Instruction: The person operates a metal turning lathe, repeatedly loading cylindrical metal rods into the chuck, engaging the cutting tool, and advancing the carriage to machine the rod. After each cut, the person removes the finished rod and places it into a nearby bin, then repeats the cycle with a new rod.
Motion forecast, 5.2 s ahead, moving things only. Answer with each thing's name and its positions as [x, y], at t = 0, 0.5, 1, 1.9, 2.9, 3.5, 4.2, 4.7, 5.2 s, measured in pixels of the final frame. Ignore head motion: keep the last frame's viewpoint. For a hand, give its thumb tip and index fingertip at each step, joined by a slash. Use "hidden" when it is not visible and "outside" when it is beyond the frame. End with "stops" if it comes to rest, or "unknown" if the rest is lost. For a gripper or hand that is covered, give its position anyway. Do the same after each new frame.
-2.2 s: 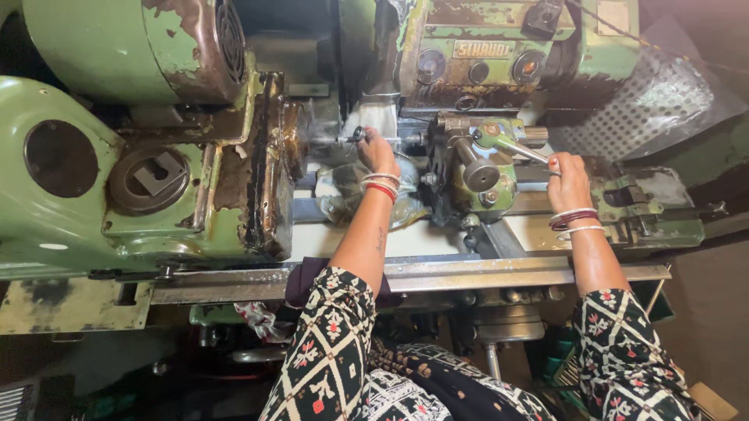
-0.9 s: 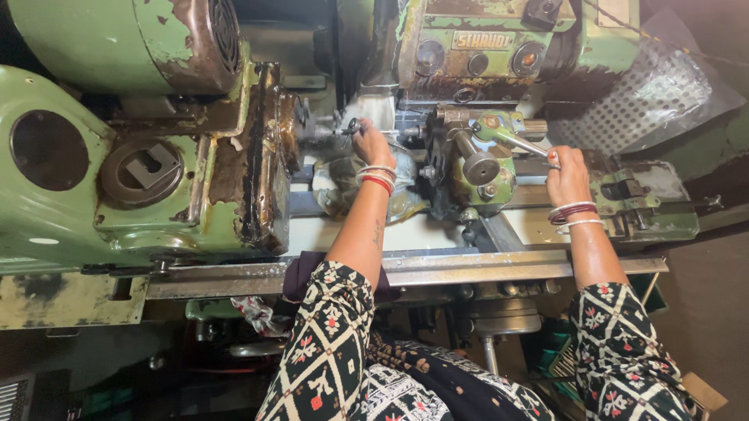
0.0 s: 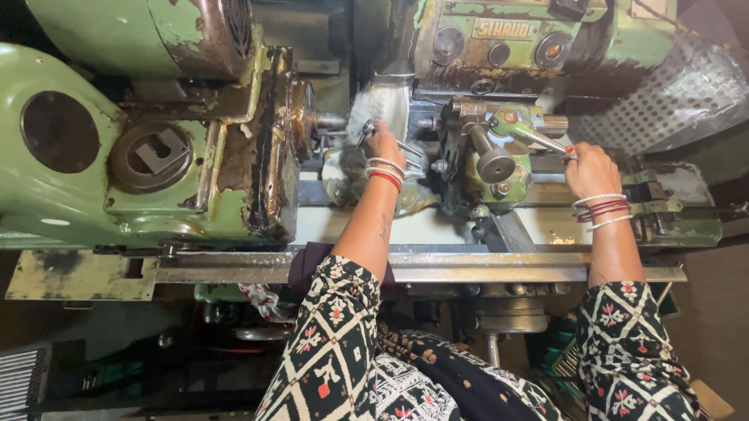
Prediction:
steel rod: [405, 158] [389, 142] [384, 133] hidden hidden [247, 395] [256, 359] outside hidden
steel rod: [405, 146] [384, 132] [380, 123] stops
metal drive dog clamp: hidden hidden hidden hidden [271, 331] [261, 363] [244, 344] [291, 303] [277, 302]
metal drive dog clamp: [369, 129] [351, 123] [346, 125] [345, 124] hidden hidden hidden hidden hidden
left hand: [377, 114]/[384, 126] [353, 106]/[357, 114] [349, 106]/[365, 108] [415, 137]/[405, 140] [278, 332]/[265, 328] [260, 372]/[238, 366] [241, 366]/[257, 366] outside outside
right hand: [572, 160]/[575, 153] [575, 158]/[574, 150] [561, 173]/[565, 167] [736, 244]/[735, 235] [342, 301]/[342, 304] [272, 342]/[277, 349] [266, 325]/[270, 331] [305, 296]/[312, 298] [294, 295]/[299, 298]

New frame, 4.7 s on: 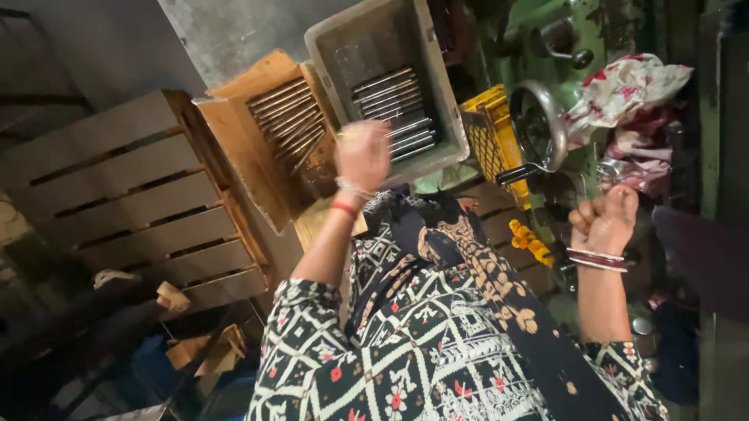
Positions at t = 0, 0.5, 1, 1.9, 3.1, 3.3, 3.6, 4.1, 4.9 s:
steel rod: hidden hidden [447, 103] [605, 170] [574, 151] [635, 198] [720, 276] outside outside
metal drive dog clamp: [610, 171] [609, 153] [557, 128] [603, 165] [575, 151] [639, 198] [724, 275] outside outside
small metal key wrench: [613, 186] [615, 169] hidden hidden [719, 370] outside outside outside hidden
left hand: [381, 140]/[380, 134] [305, 154]/[306, 146] [453, 121]/[461, 107] [600, 218]/[625, 196] [608, 155]/[573, 152] [671, 203]/[641, 195] outside/[734, 273] outside outside
right hand: [620, 184]/[615, 190] [619, 170]/[615, 176] [565, 143]/[557, 151] [594, 189]/[572, 202] [719, 366]/[698, 355] outside/[739, 393] outside outside outside

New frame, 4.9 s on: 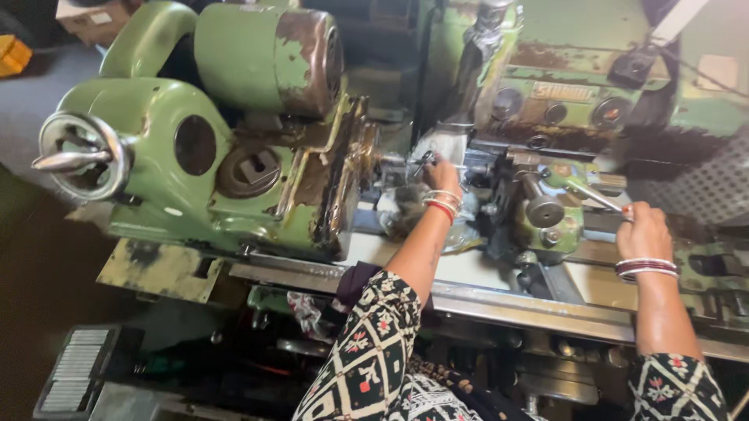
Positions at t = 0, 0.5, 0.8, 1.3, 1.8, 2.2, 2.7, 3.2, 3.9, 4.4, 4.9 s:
steel rod: [466, 167] [466, 167] [466, 167] [466, 167] [466, 167] [462, 180] [458, 195] [443, 178] [443, 178] [436, 175] hidden
steel rod: [435, 180] [452, 183] [446, 181] [448, 182] [448, 183] [449, 184] [452, 188] [439, 175] stops
metal drive dog clamp: [428, 158] [420, 160] [417, 161] [417, 160] [420, 160] [419, 167] [421, 170] [410, 164] [409, 167] [404, 168] [402, 169]
left hand: [432, 142]/[429, 148] [424, 147]/[423, 158] [422, 150]/[421, 159] [422, 151]/[421, 158] [428, 148]/[430, 155] [424, 152]/[427, 160] [427, 157]/[429, 168] [414, 151]/[421, 155] [411, 150]/[417, 152] [413, 148]/[423, 151] [433, 156]/[439, 161]
right hand: [629, 218]/[627, 209] [629, 225]/[629, 216] [627, 227]/[627, 217] [628, 227]/[627, 217] [626, 224]/[621, 218] [622, 227]/[624, 224] [630, 220]/[635, 213] [634, 220]/[636, 214] [632, 210]/[634, 207] [618, 223]/[623, 226] outside

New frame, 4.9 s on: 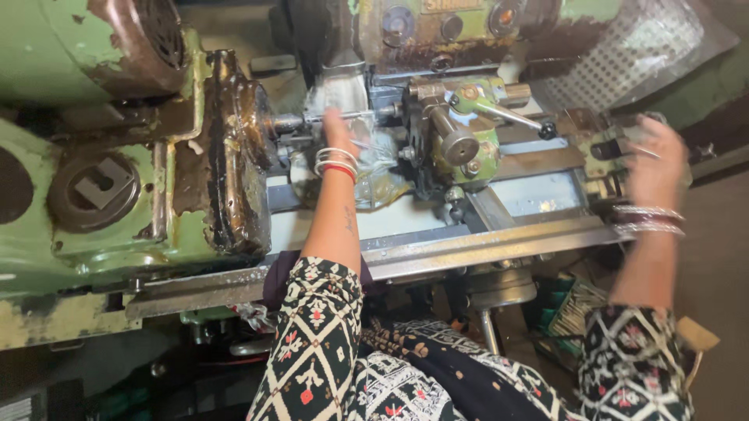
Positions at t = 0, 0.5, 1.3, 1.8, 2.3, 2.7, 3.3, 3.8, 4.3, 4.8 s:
steel rod: hidden hidden [264, 374] outside outside hidden hidden hidden hidden hidden
steel rod: hidden hidden hidden hidden hidden hidden outside [216, 409] [247, 413] [223, 396]
metal drive dog clamp: hidden [320, 161] [283, 329] [244, 396] [290, 306] [309, 289] [288, 303] [229, 371] [218, 383] [257, 366]
small metal key wrench: [642, 150] hidden hidden hidden hidden [328, 279] [309, 290] [281, 323] [246, 362] hidden
left hand: [337, 100]/[346, 103] [367, 124]/[357, 112] [286, 339]/[262, 334] [249, 388]/[232, 380] outside outside outside [220, 420]/[208, 400] [227, 383]/[223, 367] [265, 358]/[251, 369]
right hand: [644, 145]/[648, 126] [551, 231]/[551, 226] [307, 301]/[313, 312] [267, 362]/[273, 371] [308, 295]/[312, 295] [328, 275]/[332, 278] [307, 287]/[313, 291] [248, 357]/[257, 366] [250, 355]/[250, 351] [280, 343]/[296, 367]

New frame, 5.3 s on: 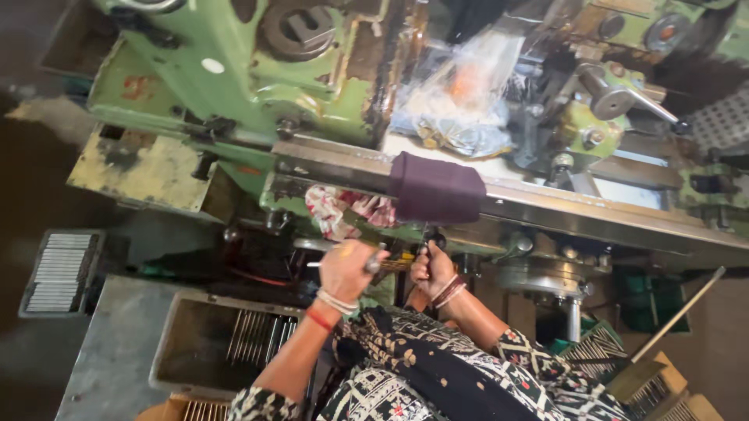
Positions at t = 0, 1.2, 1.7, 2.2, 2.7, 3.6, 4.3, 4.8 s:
tailstock lever with black knob: [651, 106] [651, 106] [651, 106] [651, 106] [651, 106] [651, 106] [646, 93] [647, 89]
steel rod: [339, 264] [390, 214] [393, 206] [392, 205] [393, 206] [476, 72] [502, 76] [507, 67]
metal drive dog clamp: [373, 264] [384, 214] [387, 207] [386, 207] [387, 207] [447, 78] [470, 55] [473, 49]
small metal key wrench: hidden [592, 187] [584, 188] [587, 187] [585, 187] [742, 129] hidden hidden
left hand: [385, 253]/[366, 257] [398, 201]/[379, 216] [401, 194]/[383, 208] [401, 193]/[383, 206] [401, 194]/[382, 209] [486, 57]/[467, 98] [483, 37]/[481, 48] [488, 35]/[489, 46]
right hand: [428, 238]/[423, 253] [582, 185]/[576, 191] [575, 184]/[569, 191] [575, 184]/[571, 189] [575, 184]/[570, 190] [719, 123]/[722, 132] [667, 126]/[664, 114] [666, 124]/[662, 117]

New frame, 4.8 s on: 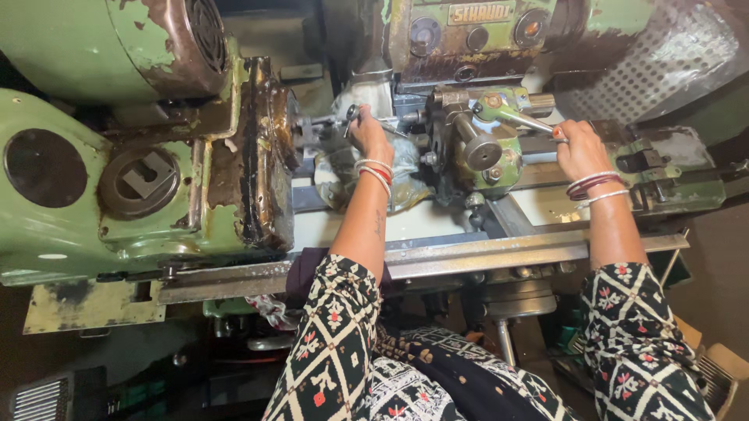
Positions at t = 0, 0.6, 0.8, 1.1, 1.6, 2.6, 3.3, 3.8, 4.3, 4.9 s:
tailstock lever with black knob: [525, 119] [527, 117] [530, 115] [530, 115] [526, 118] [547, 138] hidden hidden hidden hidden
steel rod: [379, 118] [382, 138] [383, 144] [378, 132] [370, 131] hidden [241, 401] outside outside hidden
steel rod: [387, 129] [382, 135] [372, 136] [369, 124] [367, 122] [376, 135] hidden hidden hidden hidden
metal drive dog clamp: [337, 122] hidden hidden hidden hidden [329, 163] [261, 374] outside [254, 347] [298, 325]
metal drive dog clamp: [353, 113] [348, 122] [343, 127] [339, 124] [331, 128] [341, 139] hidden hidden hidden hidden
left hand: [361, 100]/[369, 106] [353, 107]/[363, 117] [346, 111]/[356, 120] [337, 106]/[347, 105] [334, 108]/[348, 109] [329, 174]/[311, 166] [270, 372]/[251, 367] [247, 407]/[228, 412] [238, 414]/[238, 412] outside
right hand: [563, 138]/[557, 132] [562, 131]/[562, 128] [564, 120]/[566, 120] [566, 119]/[563, 122] [555, 143]/[554, 132] [576, 281]/[578, 282] [282, 345]/[284, 354] [248, 397]/[258, 407] [283, 327]/[284, 331] [327, 311]/[331, 316]

